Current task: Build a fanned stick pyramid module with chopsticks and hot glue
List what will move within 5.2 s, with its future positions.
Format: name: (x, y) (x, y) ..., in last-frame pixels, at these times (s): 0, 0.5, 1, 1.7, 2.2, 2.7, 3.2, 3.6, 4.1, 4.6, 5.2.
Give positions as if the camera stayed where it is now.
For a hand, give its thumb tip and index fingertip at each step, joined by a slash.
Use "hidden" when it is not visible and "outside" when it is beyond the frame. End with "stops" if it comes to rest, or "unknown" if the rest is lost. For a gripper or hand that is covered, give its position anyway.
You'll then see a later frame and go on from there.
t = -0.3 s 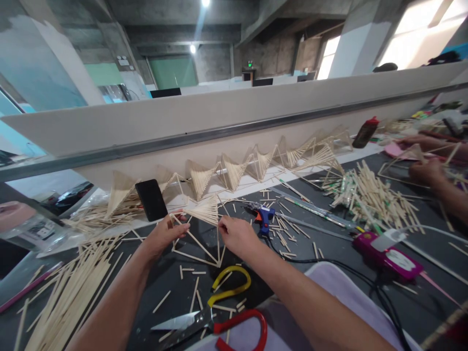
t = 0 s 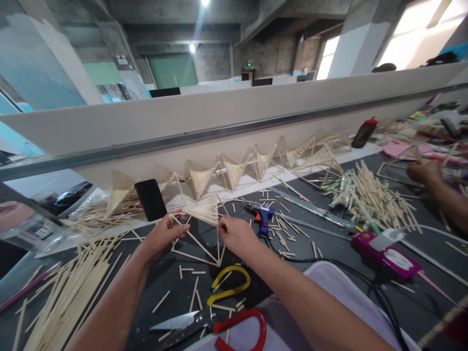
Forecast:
wooden chopstick: (202, 218) (202, 218) (203, 229) (192, 248) (172, 237) (158, 226) (180, 231) (186, 236) (197, 241) (196, 244) (199, 240)
scissors with red and yellow handles: (206, 316) (206, 316) (206, 316) (206, 316) (204, 315) (236, 286) (227, 254) (223, 256) (226, 261) stops
left hand: (189, 225)/(185, 213) (188, 225)/(186, 214) (193, 236)/(196, 215) (173, 251)/(184, 247) (157, 249)/(166, 238) (148, 232)/(156, 235) (178, 237)/(180, 245) (192, 241)/(191, 246) (202, 246)/(199, 254) (202, 251)/(202, 248) (204, 244)/(202, 251)
right hand: (223, 228)/(220, 229) (223, 228)/(220, 230) (218, 234)/(216, 237) (201, 254)/(202, 253) (226, 347)/(202, 302) (235, 339)/(226, 304) (227, 270)/(216, 245) (227, 267)/(211, 244) (230, 277)/(219, 262) (231, 276)/(218, 259) (231, 277)/(222, 267)

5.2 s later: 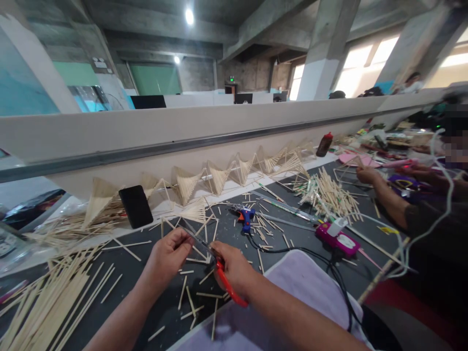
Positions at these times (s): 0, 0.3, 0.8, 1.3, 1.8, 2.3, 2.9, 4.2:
wooden chopstick: (189, 237) (186, 240) (191, 239) (186, 242) (194, 237) (194, 237) (193, 240) (206, 261)
scissors with red and yellow handles: (215, 257) (214, 258) (215, 259) (213, 258) (215, 259) (215, 260) (216, 258) (207, 286)
left hand: (194, 240)/(192, 247) (191, 245)/(191, 246) (197, 242)/(191, 248) (195, 243)/(191, 250) (196, 241)/(192, 247) (196, 240)/(190, 250) (195, 241)/(192, 252) (201, 267)/(201, 274)

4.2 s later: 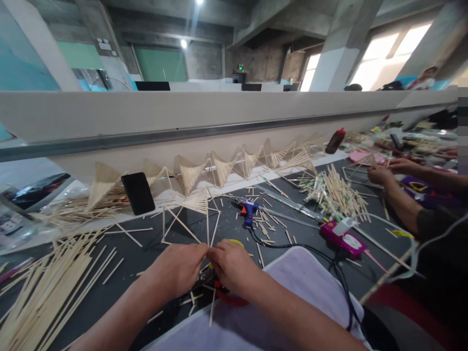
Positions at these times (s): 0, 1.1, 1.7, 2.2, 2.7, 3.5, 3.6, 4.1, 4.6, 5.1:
wooden chopstick: (207, 252) hidden (191, 230) (190, 209) stops
left hand: (202, 256)/(201, 263) (222, 276)/(232, 276) (182, 226)/(180, 226) (173, 201)/(172, 201) (181, 202)/(180, 204) (176, 203)/(174, 205) stops
right hand: (212, 257)/(208, 259) (209, 256)/(202, 261) (215, 240)/(209, 243) (210, 225)/(208, 208) (206, 217)/(202, 210) (208, 217)/(206, 209) (208, 217)/(206, 209) (207, 217)/(204, 211) (207, 218)/(204, 214) (208, 218)/(204, 216)

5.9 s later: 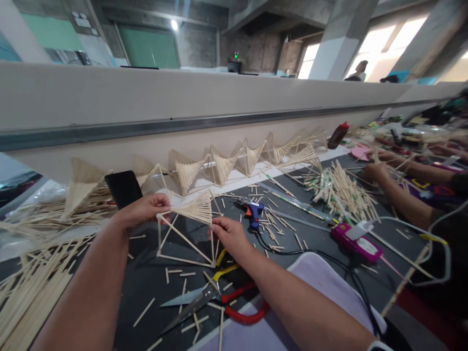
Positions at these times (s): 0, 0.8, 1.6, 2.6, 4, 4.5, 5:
wooden chopstick: (191, 215) (190, 217) (173, 211) (202, 251) (184, 258) (184, 261) (183, 262)
blue hot glue gun: (254, 210) (254, 210) (254, 210) (250, 207) (232, 232) stops
left hand: (175, 210)/(170, 210) (175, 209)/(169, 209) (158, 195)/(152, 199) (210, 255)/(210, 262) (190, 257)/(195, 255) (190, 260)/(197, 253) (189, 260)/(194, 256)
right hand: (210, 226)/(207, 226) (212, 226)/(209, 231) (218, 236)/(217, 240) (251, 214)/(257, 207) (219, 250)/(222, 247) (216, 250)/(226, 252) (218, 248)/(225, 248)

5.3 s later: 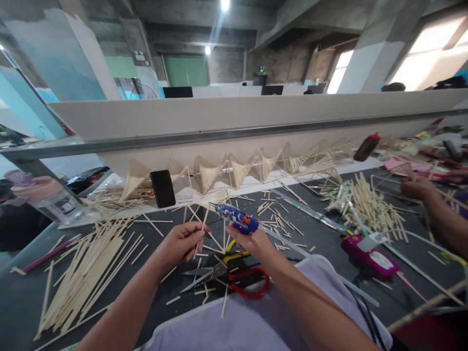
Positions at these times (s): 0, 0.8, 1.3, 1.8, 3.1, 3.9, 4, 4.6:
wooden chopstick: (202, 232) (200, 230) (201, 230) (200, 231) (175, 209) (173, 210) (174, 210) (171, 215)
blue hot glue gun: (238, 218) (238, 219) (237, 220) (236, 222) (221, 245) (221, 245) (221, 245) (240, 220)
left hand: (205, 232)/(209, 231) (203, 231)/(208, 231) (203, 231)/(209, 231) (203, 230)/(208, 231) (179, 214)/(183, 213) (178, 213)/(182, 212) (179, 213)/(183, 212) (172, 218)/(177, 216)
right hand: (226, 229)/(230, 230) (228, 227)/(230, 226) (227, 228)/(232, 230) (226, 229)/(233, 232) (215, 255)/(224, 255) (217, 254)/(224, 253) (217, 254)/(224, 253) (230, 229)/(231, 231)

